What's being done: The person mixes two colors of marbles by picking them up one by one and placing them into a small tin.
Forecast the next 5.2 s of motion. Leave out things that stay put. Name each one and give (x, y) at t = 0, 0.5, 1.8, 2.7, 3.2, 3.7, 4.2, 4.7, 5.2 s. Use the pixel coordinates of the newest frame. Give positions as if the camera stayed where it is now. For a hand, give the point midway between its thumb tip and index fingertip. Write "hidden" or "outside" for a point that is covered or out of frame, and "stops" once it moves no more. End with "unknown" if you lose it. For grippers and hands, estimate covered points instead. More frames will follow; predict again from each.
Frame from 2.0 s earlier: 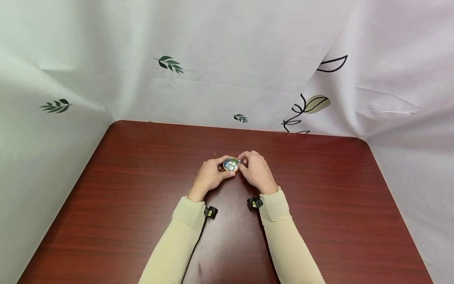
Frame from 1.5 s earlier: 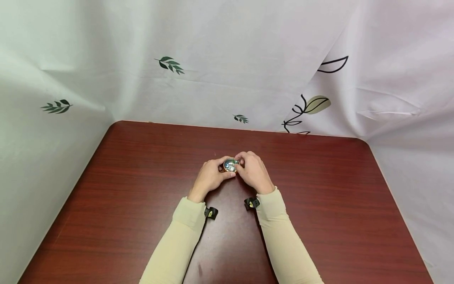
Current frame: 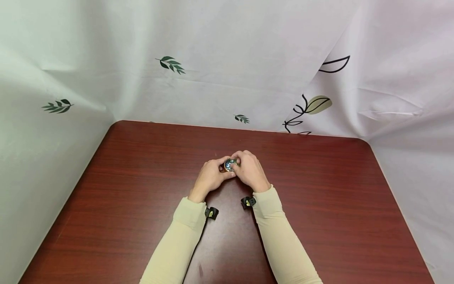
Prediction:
small glass marble: hidden (241, 161) (257, 163) stops
right hand: (229, 163) (234, 161) (254, 163) (257, 166) stops

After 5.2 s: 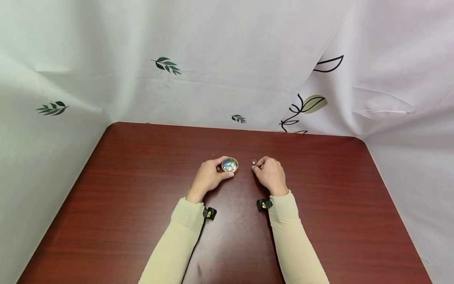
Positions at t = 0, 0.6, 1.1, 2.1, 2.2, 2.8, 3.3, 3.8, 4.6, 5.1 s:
small glass marble: (254, 163) (253, 162) (254, 162) (251, 163) (251, 163) (245, 162) (242, 162) (239, 161) (235, 161) hidden
right hand: (253, 167) (253, 166) (251, 165) (247, 165) (246, 164) (242, 164) (239, 164) (236, 163) (232, 163) (232, 163)

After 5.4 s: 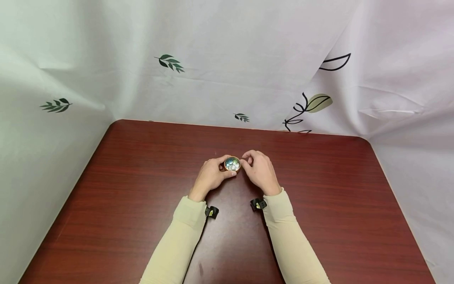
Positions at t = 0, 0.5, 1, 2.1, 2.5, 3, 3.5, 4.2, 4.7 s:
right hand: (239, 160) (243, 159) (247, 158) (248, 160) (249, 161) (248, 162) (250, 163) (256, 164) (255, 164)

